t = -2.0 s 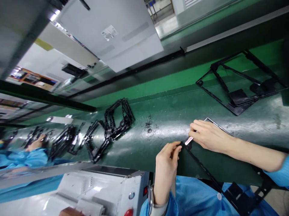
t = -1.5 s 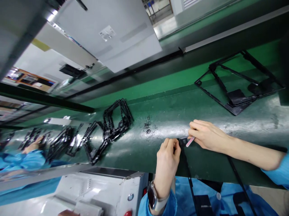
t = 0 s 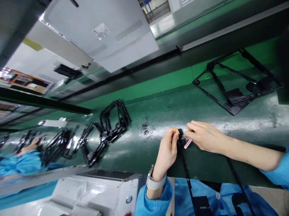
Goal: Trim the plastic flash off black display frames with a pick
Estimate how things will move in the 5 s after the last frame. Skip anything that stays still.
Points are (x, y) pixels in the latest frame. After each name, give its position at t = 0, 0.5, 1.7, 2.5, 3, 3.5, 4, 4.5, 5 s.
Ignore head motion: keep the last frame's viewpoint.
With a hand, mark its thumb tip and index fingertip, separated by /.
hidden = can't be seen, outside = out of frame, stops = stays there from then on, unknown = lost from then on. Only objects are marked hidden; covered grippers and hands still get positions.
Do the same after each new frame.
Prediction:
left hand: (176, 133)/(178, 138) (174, 134)/(176, 138) (178, 142)/(180, 144) (177, 142)/(180, 143) (177, 142)/(179, 143) (177, 142)/(180, 143) stops

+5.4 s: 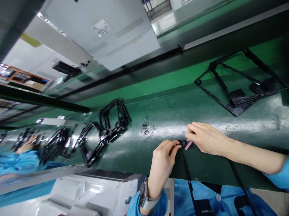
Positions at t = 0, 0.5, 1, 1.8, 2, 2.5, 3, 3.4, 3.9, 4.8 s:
left hand: (178, 144)/(180, 146) (178, 143)/(178, 145) (177, 147)/(178, 151) (176, 149)/(179, 150) (179, 148)/(182, 150) (179, 148)/(182, 151) (178, 148)/(182, 151) (178, 147)/(180, 149) (176, 148)/(179, 151) (175, 152)/(178, 154)

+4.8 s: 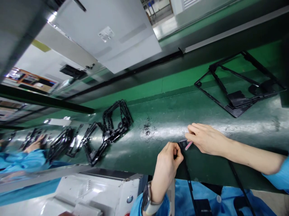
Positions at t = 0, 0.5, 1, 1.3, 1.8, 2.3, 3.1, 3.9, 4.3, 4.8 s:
left hand: (175, 152)/(178, 154) (177, 148)/(180, 150) (167, 158)/(170, 161) (167, 173)/(170, 172) (172, 183)/(177, 178) (158, 143)/(151, 132) (172, 149)/(171, 149) (181, 151)/(183, 156) (181, 152)/(183, 155) (179, 150)/(182, 153)

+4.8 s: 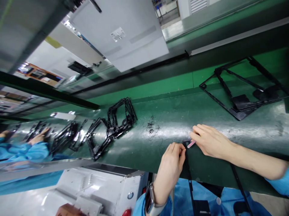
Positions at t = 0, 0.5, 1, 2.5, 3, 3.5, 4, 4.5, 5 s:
left hand: (181, 150)/(184, 153) (178, 158)/(181, 161) (183, 154)/(186, 155) (184, 154)/(187, 156) (185, 155)/(186, 154) (185, 155)/(184, 155) (184, 153)/(185, 159) (185, 155)/(187, 158) (184, 155)/(187, 157)

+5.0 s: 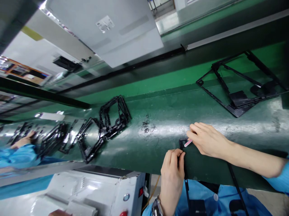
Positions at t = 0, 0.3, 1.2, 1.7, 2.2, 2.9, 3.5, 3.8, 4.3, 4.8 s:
left hand: (181, 154)/(184, 156) (182, 155)/(182, 155) (183, 148)/(187, 151) (183, 148)/(187, 149) (183, 147)/(187, 149) (183, 146)/(185, 151) (181, 154)/(184, 156) (183, 152)/(187, 153) (183, 151)/(185, 154) (182, 152)/(185, 156)

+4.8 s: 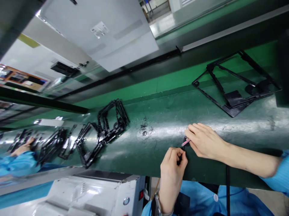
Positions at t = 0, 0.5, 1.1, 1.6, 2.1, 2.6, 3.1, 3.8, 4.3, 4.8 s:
left hand: (180, 153)/(183, 157) (179, 152)/(182, 158) (178, 154)/(181, 157) (180, 155)/(184, 155) (173, 163)/(179, 166) (181, 160)/(184, 161) (180, 161)/(182, 163) (180, 160)/(183, 161) (178, 159)/(181, 165) (178, 159)/(181, 161)

